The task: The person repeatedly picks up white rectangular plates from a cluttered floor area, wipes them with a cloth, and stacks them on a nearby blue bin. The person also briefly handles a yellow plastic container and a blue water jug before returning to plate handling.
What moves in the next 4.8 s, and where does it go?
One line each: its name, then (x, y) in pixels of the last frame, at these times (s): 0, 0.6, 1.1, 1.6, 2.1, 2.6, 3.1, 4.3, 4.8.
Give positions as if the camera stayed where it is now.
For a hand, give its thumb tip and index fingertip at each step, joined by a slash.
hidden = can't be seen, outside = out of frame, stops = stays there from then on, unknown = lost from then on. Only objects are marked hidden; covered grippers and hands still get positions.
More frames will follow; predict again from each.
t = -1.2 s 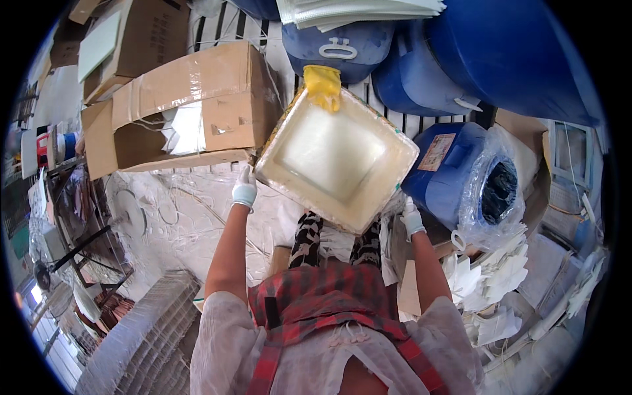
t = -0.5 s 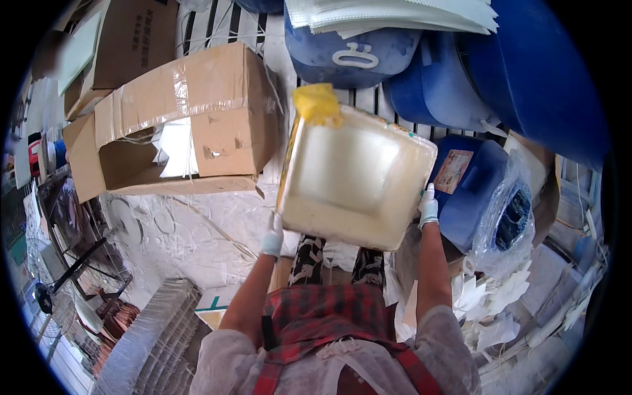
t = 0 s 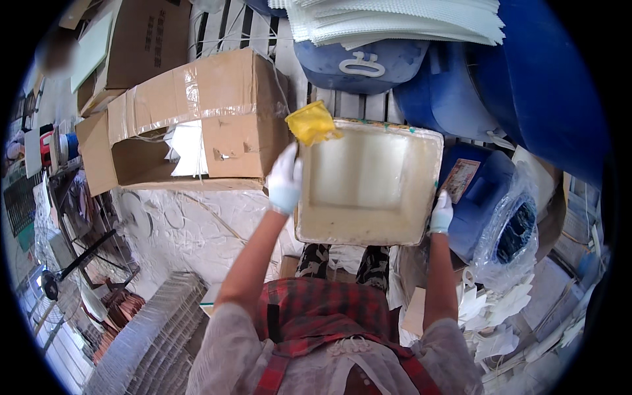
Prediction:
yellow rubber glove: (313, 123) (310, 128) (310, 140) (317, 137) (310, 127) stops
white rectangular sheet: hidden hidden hidden hidden outside outside outside outside (271, 32)
left hand: (299, 162)/(294, 147) (304, 133)/(300, 131) (314, 161)/(314, 153) (300, 128)/(297, 123) (289, 106)/(261, 75) (321, 9)/outside outside outside (212, 93)/(223, 70)
right hand: (440, 191)/(439, 190) (390, 273)/(388, 267) (395, 260)/(395, 254) (396, 254)/(394, 247) (392, 258)/(392, 252) (386, 261)/(384, 256) (375, 265)/(374, 258) outside (526, 154)/(519, 102)

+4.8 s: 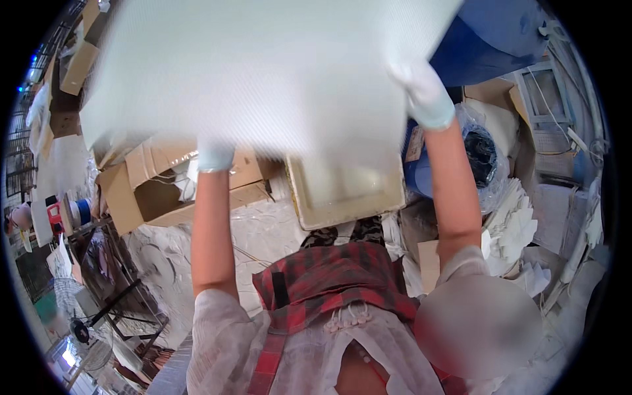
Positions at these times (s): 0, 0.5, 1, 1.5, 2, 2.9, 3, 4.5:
yellow rubber glove: (289, 138) (289, 138) (289, 138) (289, 138) (289, 138) (343, 195) (342, 197) (337, 174)
white rectangular sheet: (257, 74) (368, 209) (342, 176) (333, 176) (339, 171) (322, 174) stops
left hand: (228, 115)/(230, 103) (329, 223)/(334, 222) (319, 196)/(311, 196) (313, 198)/(304, 198) (297, 161)/(292, 149) (363, 208)/(359, 200) (363, 210)/(358, 202) (393, 187)/(385, 179)
right hand: (389, 78)/(377, 58) (402, 203)/(395, 201) (369, 175)/(371, 175) (359, 173)/(360, 173) (370, 181)/(370, 181) (356, 187)/(365, 192) (356, 190)/(364, 196) (371, 166)/(360, 161)

